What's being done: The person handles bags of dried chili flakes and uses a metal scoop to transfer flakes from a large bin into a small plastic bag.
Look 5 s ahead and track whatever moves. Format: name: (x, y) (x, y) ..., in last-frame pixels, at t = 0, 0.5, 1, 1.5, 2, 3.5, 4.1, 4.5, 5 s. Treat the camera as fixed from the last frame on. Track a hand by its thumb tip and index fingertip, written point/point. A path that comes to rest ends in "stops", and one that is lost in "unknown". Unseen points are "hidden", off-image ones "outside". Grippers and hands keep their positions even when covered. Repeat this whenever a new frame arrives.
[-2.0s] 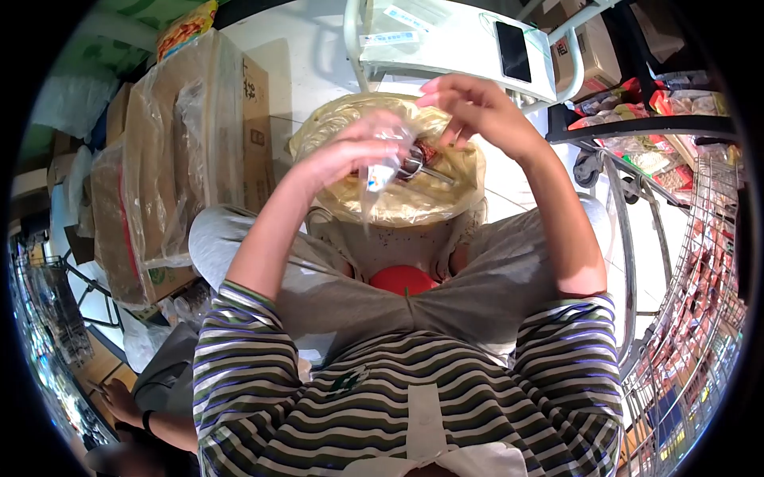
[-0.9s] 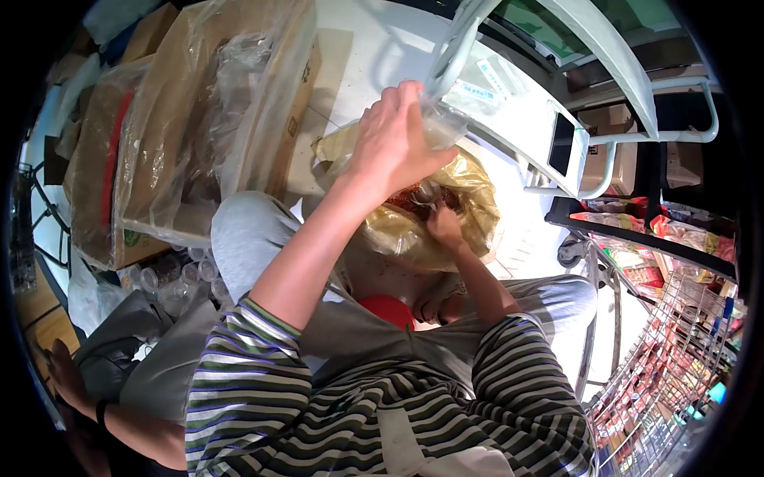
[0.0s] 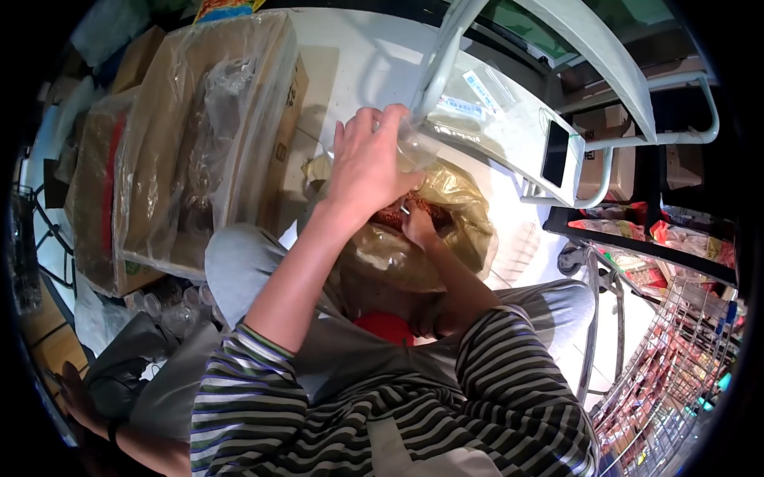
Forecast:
small clear plastic bag with label: (414, 145) (415, 170) (413, 210) (432, 239) (446, 241) (453, 232) (486, 264) (484, 242) (495, 250)
metal scoop: (405, 210) (425, 220) (478, 227) (481, 240) (496, 248) (494, 221) (457, 222) (487, 244) (485, 237)
left hand: (411, 172)/(398, 111) (399, 190)/(403, 129) (385, 231)/(404, 178) (419, 257)/(436, 200) (437, 261)/(451, 198) (469, 254)/(458, 185) (485, 240)/(502, 173) (476, 168)/(518, 162) (486, 174)/(535, 164)
right hand: (401, 215)/(404, 204) (441, 246)/(449, 236) (500, 256)/(503, 250) (515, 266)/(520, 260) (543, 273)/(545, 263) (528, 247)/(534, 215) (494, 249)/(474, 239) (491, 263)/(476, 261) (490, 256)/(482, 254)

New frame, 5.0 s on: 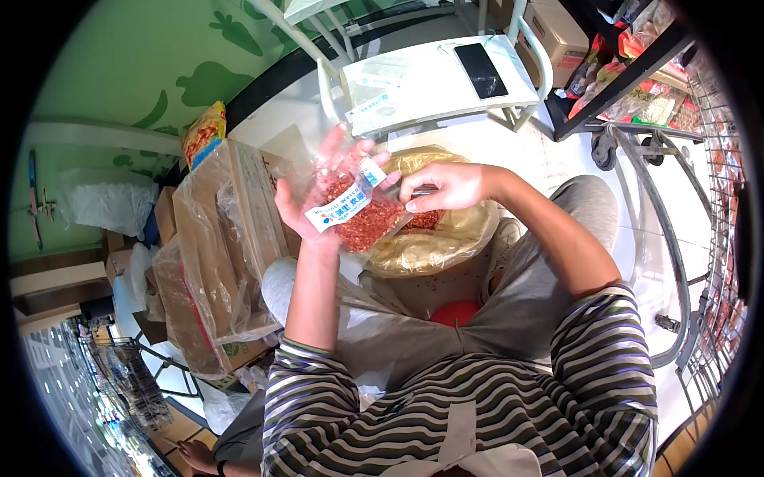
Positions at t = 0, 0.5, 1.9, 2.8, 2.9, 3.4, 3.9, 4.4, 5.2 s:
small clear plastic bag with label: (351, 205) (349, 206) (332, 221) (302, 186) (297, 188) (296, 195) (321, 206) (332, 217) (380, 225)
metal scoop: (420, 191) (415, 187) (397, 182) (397, 221) (401, 224) (403, 218) (405, 211) (411, 204) (423, 207)
left hand: (266, 180)/(341, 125) (267, 188)/(342, 129) (329, 231)/(314, 159) (320, 195)/(275, 174) (316, 196)/(270, 175) (314, 204)/(269, 183) (336, 224)/(299, 194) (337, 241)/(315, 202) (383, 243)/(364, 198)
right hand: (407, 206)/(408, 208) (404, 203)/(403, 202) (424, 193)/(419, 184) (404, 225)/(409, 215) (399, 223)/(405, 216) (394, 217)/(396, 212) (426, 219)/(431, 210) (438, 218)/(441, 209) (460, 208)/(461, 197)

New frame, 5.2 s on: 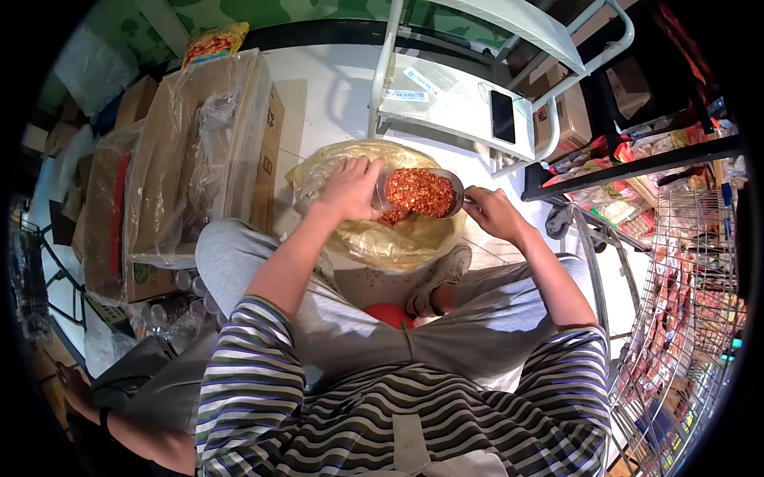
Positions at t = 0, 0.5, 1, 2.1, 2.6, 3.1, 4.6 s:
small clear plastic bag with label: (382, 193) (393, 196) (393, 188) (404, 179) (406, 177) (402, 170) (381, 163)
metal scoop: (430, 193) (443, 187) (449, 178) (479, 158) (483, 155) (490, 152) (412, 205)
left hand: (376, 211)/(379, 163) (403, 222)/(391, 169) (402, 215)/(386, 164) (413, 201)/(387, 156) (415, 200)/(392, 156) (413, 194)/(387, 153) (398, 173)/(368, 139)
right hand: (464, 205)/(465, 199) (466, 199)/(470, 194) (470, 190)/(470, 177) (485, 150)/(488, 150) (476, 140)/(481, 139) (467, 136)/(475, 132) (418, 194)/(415, 184)

